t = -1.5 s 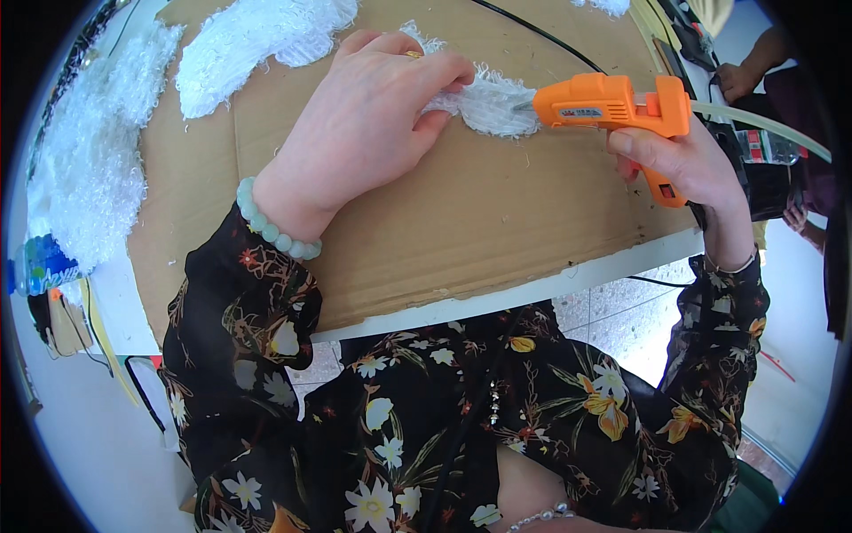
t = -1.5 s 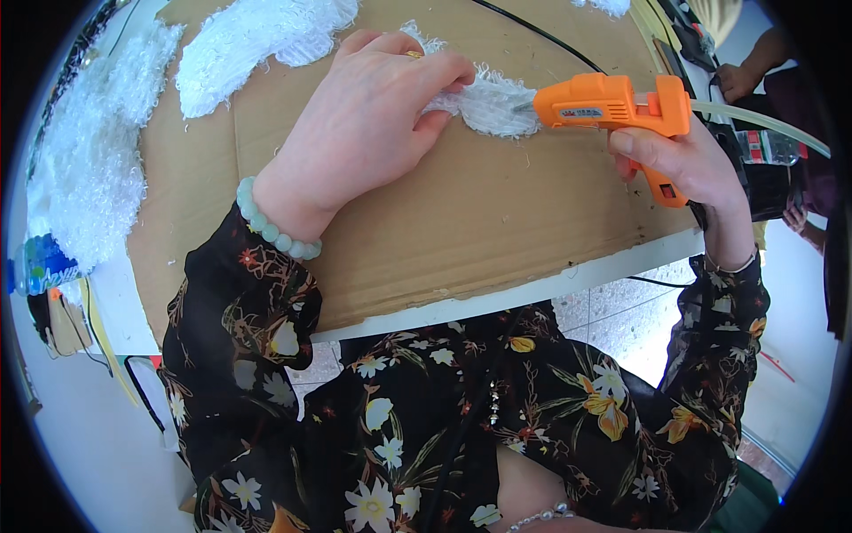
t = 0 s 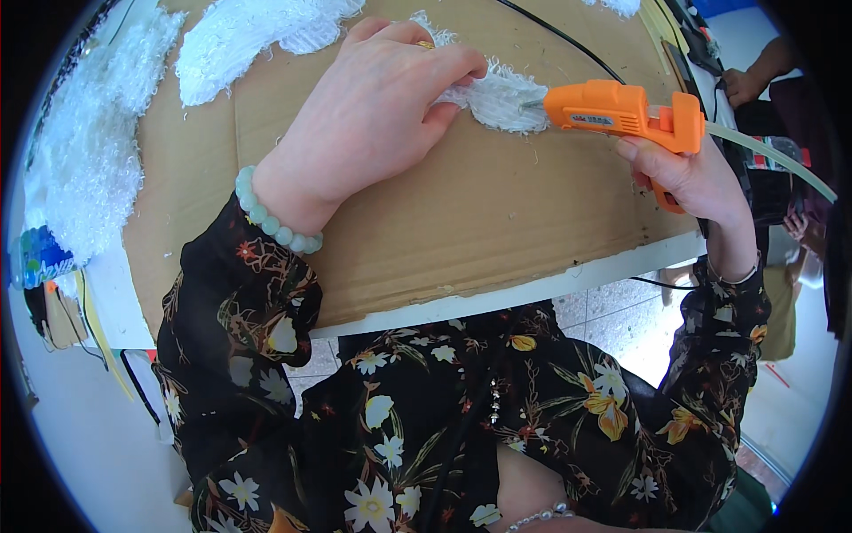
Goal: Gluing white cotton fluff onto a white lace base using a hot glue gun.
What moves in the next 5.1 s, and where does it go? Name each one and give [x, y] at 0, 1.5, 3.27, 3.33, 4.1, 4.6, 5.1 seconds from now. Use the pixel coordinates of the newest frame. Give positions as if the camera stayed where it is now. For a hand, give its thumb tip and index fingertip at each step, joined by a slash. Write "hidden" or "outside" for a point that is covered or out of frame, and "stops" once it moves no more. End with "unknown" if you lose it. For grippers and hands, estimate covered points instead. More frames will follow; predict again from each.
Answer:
orange hot glue gun: [634, 120] [630, 118] [589, 29] [577, 20] [554, 37] [552, 34] [564, 45]
white fringed lace piece: [482, 91] [493, 85] [505, 86] [468, 91] [458, 68] [446, 75] [437, 74]
left hand: [444, 98]/[475, 72] [440, 98]/[467, 70] [490, 86]/[488, 84] [460, 79]/[457, 80] [467, 130]/[475, 111] [487, 202]/[492, 122] [485, 198]/[485, 122]
right hand: [616, 145]/[616, 138] [611, 139]/[608, 123] [596, 4]/[565, 11] outside/[557, 2] [553, 16]/[512, 36] [552, 14]/[508, 22] [561, 27]/[516, 36]

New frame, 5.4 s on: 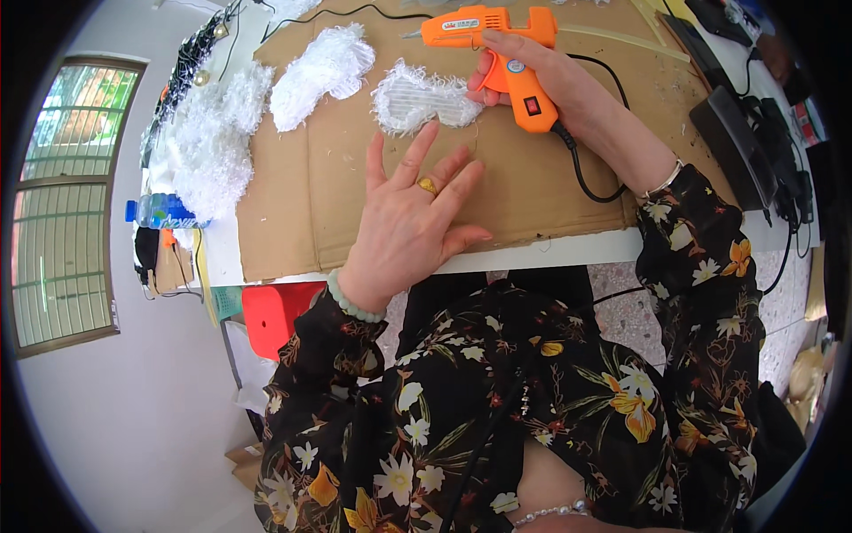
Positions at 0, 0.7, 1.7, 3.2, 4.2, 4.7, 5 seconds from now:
white fringed lace piece: [426, 99] [430, 97] [438, 96] [447, 91] [446, 89] [444, 91] [429, 92]
left hand: [482, 229]/[476, 161] [451, 193]/[441, 136] [449, 172]/[441, 126] [437, 113]/[436, 110] [445, 113]/[442, 110] [447, 110]/[439, 84] [418, 95]/[411, 86]
right hand: [484, 38]/[476, 62] [490, 37]/[483, 70] [496, 34]/[488, 69] [488, 39]/[471, 80] [480, 38]/[472, 71] [480, 42]/[478, 78] [492, 28]/[483, 62]

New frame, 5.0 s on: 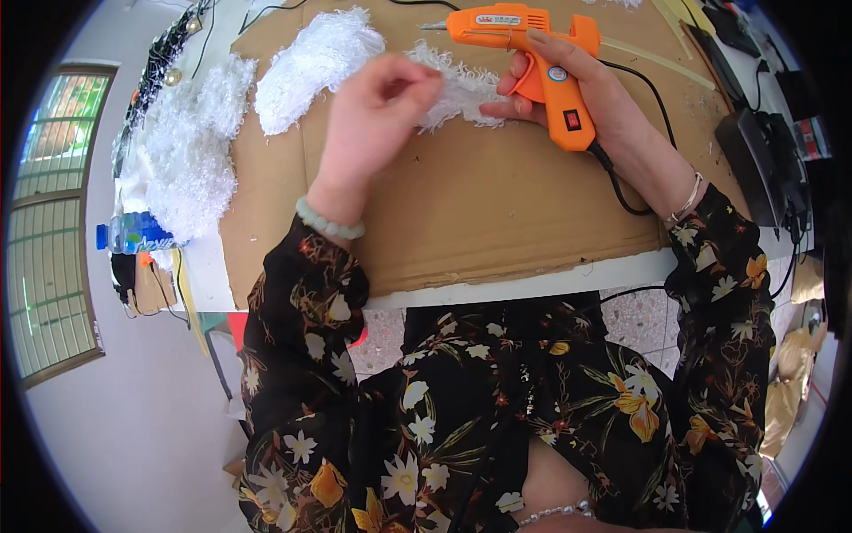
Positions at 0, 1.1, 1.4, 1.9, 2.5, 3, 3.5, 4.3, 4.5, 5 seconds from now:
orange hot glue gun: [543, 51] [563, 46] [572, 41] [581, 35] [560, 36] [568, 34] [569, 25] [579, 10] [592, 4] [574, 10]
white fringed lace piece: [455, 93] [453, 81] [465, 79] [481, 79] [459, 87] [445, 79] [450, 72] [444, 74] [444, 74] [440, 81]
left hand: [436, 94]/[427, 83] [446, 122]/[452, 105] [463, 120]/[467, 114] [463, 101]/[461, 94] [446, 89]/[440, 73] [486, 183]/[474, 131] [490, 146]/[472, 101] [385, 35]/[379, 35] [416, 43]/[424, 32] [437, 90]/[428, 58]
right hand: [531, 31]/[515, 66] [540, 26]/[519, 53] [550, 22]/[526, 44] [553, 11]/[524, 37] [534, 22]/[513, 53] [536, 20]/[516, 54] [549, 15]/[528, 43] outside/[531, 20] outside/[550, 12] outside/[553, 18]

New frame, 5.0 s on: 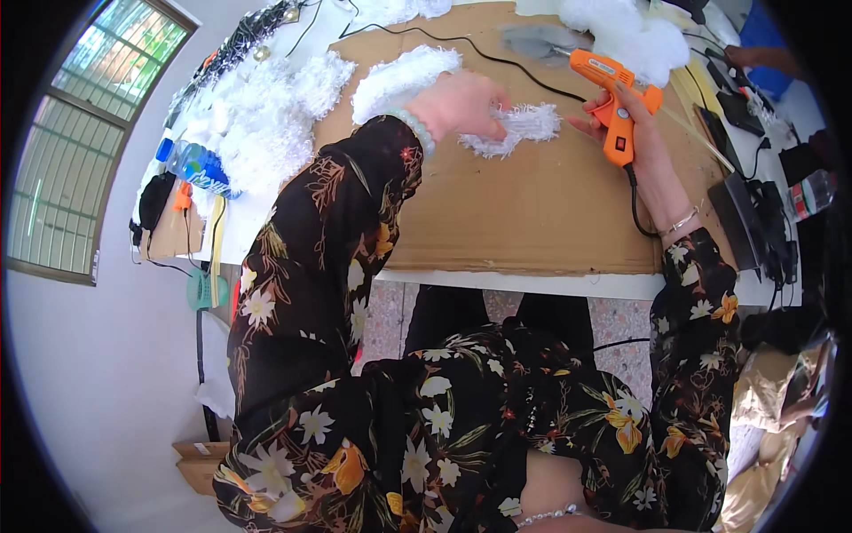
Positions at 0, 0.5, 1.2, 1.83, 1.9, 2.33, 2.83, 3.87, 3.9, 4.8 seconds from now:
orange hot glue gun: [618, 93] [617, 94] [542, 165] [562, 175] stops
white fringed lace piece: [506, 128] [464, 50] [404, 69] [428, 56] [435, 58] [411, 65] [494, 81] [503, 115] [500, 117] [492, 115]
left hand: [500, 135]/[499, 107] [465, 70]/[453, 58] [418, 74]/[408, 51] [461, 73]/[445, 51] [459, 74]/[443, 53] [430, 73]/[415, 60] [506, 105]/[501, 75] [466, 67]/[472, 82] [463, 66]/[470, 81] [439, 62]/[454, 67]
right hand: [618, 83]/[604, 98] [609, 90]/[595, 103] [579, 197]/[560, 151] [526, 79]/[538, 90] [536, 77]/[549, 89] [656, 37]/[652, 33] [532, 46]/[517, 45] [509, 106]/[527, 103] [508, 105]/[525, 102] [506, 98]/[514, 96]

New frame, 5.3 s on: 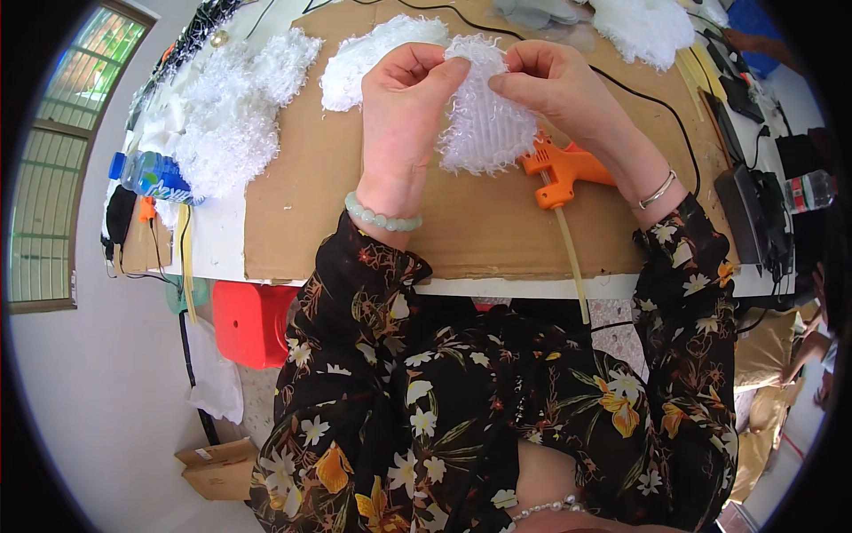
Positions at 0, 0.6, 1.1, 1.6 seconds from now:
left hand: [461, 63]/[454, 53] [454, 56]/[464, 53] [459, 54]/[465, 37] [435, 47]/[448, 48]
right hand: [491, 85]/[497, 83] [493, 82]/[504, 81] [498, 70]/[495, 69] [491, 80]/[489, 76]

